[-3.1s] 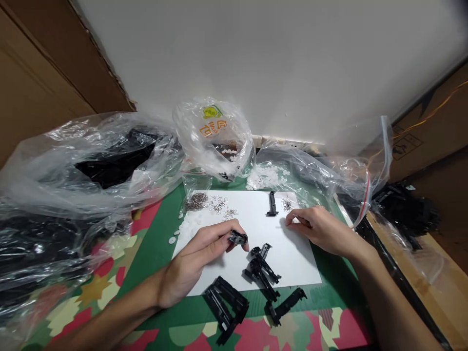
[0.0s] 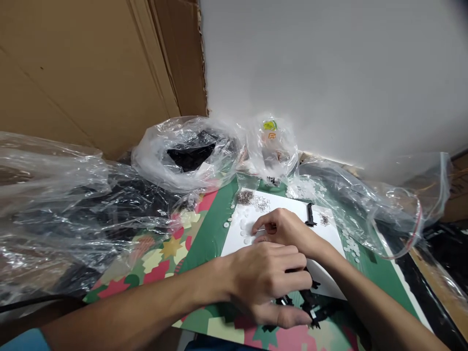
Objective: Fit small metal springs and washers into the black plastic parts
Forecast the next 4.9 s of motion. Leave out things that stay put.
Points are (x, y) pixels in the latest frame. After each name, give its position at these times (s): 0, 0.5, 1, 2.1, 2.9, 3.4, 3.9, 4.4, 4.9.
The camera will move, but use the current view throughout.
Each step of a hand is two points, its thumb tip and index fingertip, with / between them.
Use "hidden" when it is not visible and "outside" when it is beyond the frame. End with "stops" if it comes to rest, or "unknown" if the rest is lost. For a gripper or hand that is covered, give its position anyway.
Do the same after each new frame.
long black plastic housing: (306, 276) (298, 273) (264, 212) (290, 229) (290, 244) (284, 226) (286, 208) (285, 217) (286, 224)
white plastic washer: hidden hidden hidden (301, 230) (291, 246) (289, 234) (288, 224) (287, 215) (292, 226)
small black plastic cap: hidden hidden hidden hidden hidden hidden hidden (415, 265) (395, 252)
left hand: (317, 327)/(294, 297) (305, 298)/(298, 275) (267, 214)/(263, 225) (299, 241)/(297, 242) (304, 248)/(291, 255) (295, 227)/(277, 244) (295, 209)/(284, 226) (287, 211)/(285, 224) (300, 232)/(292, 229)
right hand: (262, 238)/(254, 239) (269, 239)/(271, 246) (268, 227)/(265, 231) (301, 232)/(303, 233) (316, 221)/(308, 220) (377, 221)/(373, 242) (448, 277)/(446, 290) (403, 262)/(407, 265) (398, 242)/(393, 252)

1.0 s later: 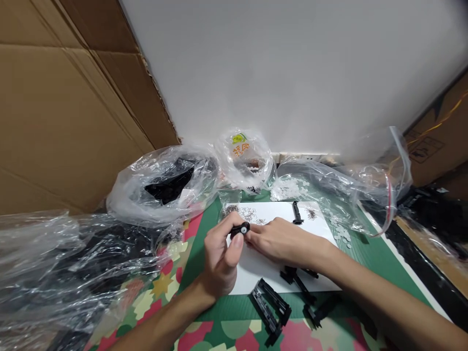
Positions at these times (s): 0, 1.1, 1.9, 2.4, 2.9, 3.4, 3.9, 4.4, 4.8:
long black plastic housing: (240, 230) (274, 238) (273, 254) (263, 238) (264, 220) (268, 227) (267, 235) (262, 246) (265, 250)
thin metal pick tool: hidden hidden (293, 222) hidden hidden hidden hidden (295, 238) (302, 244)
white plastic washer: hidden (280, 237) (275, 256) (272, 244) (270, 234) (269, 225) (273, 235) hidden hidden
small black plastic cap: hidden hidden hidden hidden hidden (407, 240) (373, 236) (270, 246) (271, 248)
left hand: (242, 233)/(243, 243) (283, 248)/(283, 250) (286, 255)/(277, 265) (272, 237)/(261, 258) (270, 219)/(267, 237) (265, 222)/(270, 234) (279, 241)/(276, 238) (281, 253)/(274, 244) (276, 255)/(277, 248)
right hand: (257, 240)/(256, 245) (280, 240)/(284, 240) (291, 226)/(288, 225) (352, 209)/(357, 229) (433, 245)/(439, 258) (395, 239)/(401, 241) (371, 226)/(373, 235) (278, 237)/(283, 258) (278, 240)/(284, 262)

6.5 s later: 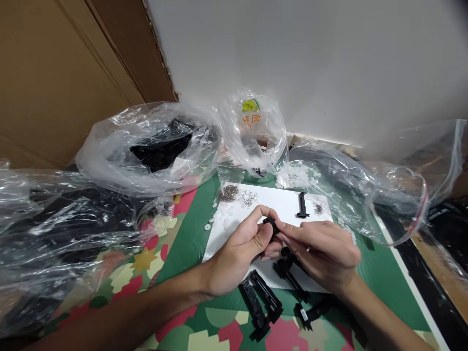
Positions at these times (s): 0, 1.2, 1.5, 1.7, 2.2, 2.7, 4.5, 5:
long black plastic housing: (269, 227) (273, 237) (275, 231) (274, 223) (272, 228) (279, 233) hidden hidden
left hand: (276, 221)/(278, 230) (287, 228)/(284, 236) (281, 220)/(281, 244) (274, 220)/(266, 233) (274, 214)/(279, 234) (278, 225)/(270, 241) unknown
right hand: (286, 235)/(276, 228) (281, 243)/(273, 220) (280, 238)/(270, 218) (269, 233)/(268, 219) (287, 219)/(281, 211) (284, 222)/(291, 253) (300, 223)/(292, 225) unknown

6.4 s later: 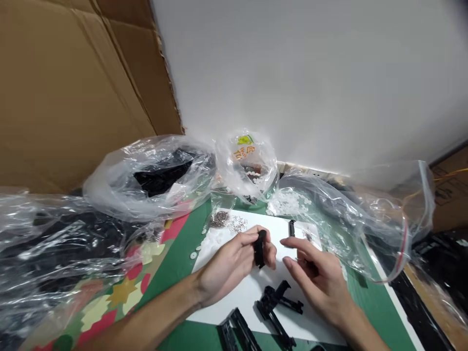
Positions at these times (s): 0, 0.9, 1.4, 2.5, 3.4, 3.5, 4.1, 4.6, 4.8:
long black plastic housing: (260, 248) (273, 233) (272, 232) (270, 231) (272, 238) stops
tiny metal spring: hidden hidden hidden (297, 259) (282, 254) (281, 253) (284, 256) stops
left hand: (262, 232)/(272, 246) (269, 230)/(261, 236) (262, 223)/(256, 232) (284, 247)/(281, 232) (287, 255)/(286, 240) (286, 255)/(285, 240) (288, 255)/(285, 239) (285, 251)/(288, 249) (286, 250)/(286, 246)
right hand: (290, 258)/(282, 249) (315, 239)/(312, 243) (314, 246)/(312, 253) (298, 261)/(299, 268) (288, 258)/(283, 261) (288, 258)/(281, 261) (290, 257)/(287, 263) (292, 267)/(282, 272) (289, 266)/(280, 266)

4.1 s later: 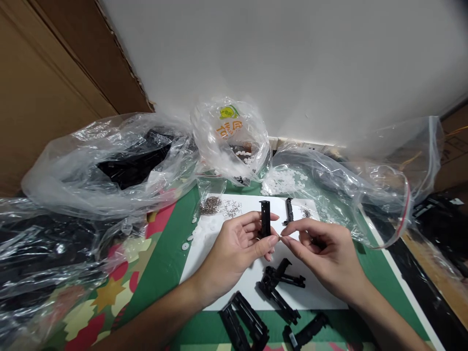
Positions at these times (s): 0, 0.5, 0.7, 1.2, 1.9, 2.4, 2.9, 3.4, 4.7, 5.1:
long black plastic housing: (265, 220) (270, 223) (268, 222) (268, 223) (276, 229) (277, 232) (277, 232) (273, 229) (270, 241) (275, 241)
thin metal pick tool: hidden hidden hidden hidden hidden (311, 279) (316, 275) hidden hidden (312, 227)
left hand: (285, 237)/(281, 220) (282, 232)/(284, 229) (282, 232)/(282, 227) (281, 233)/(281, 226) (287, 243)/(292, 231) (286, 242)/(293, 232) (290, 248)/(293, 240) (287, 240)/(281, 234) (271, 236)/(275, 243) (273, 241)/(278, 246)
right hand: (287, 238)/(284, 244) (289, 247)/(279, 254) (287, 246)/(277, 248) (281, 244)/(277, 249) (298, 245)/(292, 249) (302, 252)/(287, 256) (296, 251)/(285, 258) (288, 247)/(284, 253) (289, 245)/(284, 227) (319, 221)/(304, 235)

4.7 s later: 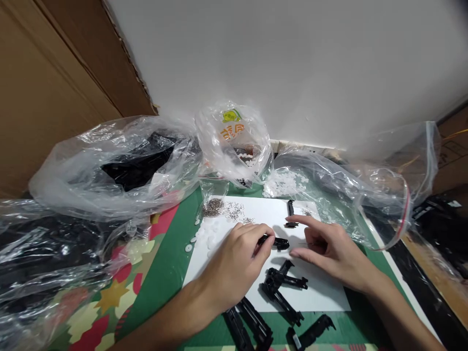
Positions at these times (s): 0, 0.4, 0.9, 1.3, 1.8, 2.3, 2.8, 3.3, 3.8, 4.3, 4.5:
long black plastic housing: (273, 242) (278, 243) (279, 243) (279, 242) (280, 240) (279, 241) (281, 242) (282, 243) (279, 245) (295, 300) (297, 296)
thin metal pick tool: hidden (315, 229) (308, 235) (307, 237) (308, 238) (306, 242) (305, 241) (306, 239) (330, 223) hidden hidden
left hand: (274, 237)/(278, 245) (276, 243)/(280, 247) (276, 244)/(280, 246) (278, 244)/(281, 244) (278, 243)/(281, 245) (278, 242)/(278, 247) (279, 243)/(278, 253) (280, 244)/(279, 252) (282, 248)/(287, 248) (308, 300)/(323, 301) (310, 303)/(317, 301)
right hand: (291, 246)/(286, 228) (322, 222)/(307, 236) (310, 233)/(303, 246) (308, 235)/(302, 247) (306, 237)/(298, 246) (302, 240)/(294, 247) (304, 241)/(296, 249) (306, 238)/(298, 250) (331, 216)/(325, 237) (266, 222)/(268, 225) (258, 222)/(257, 223)

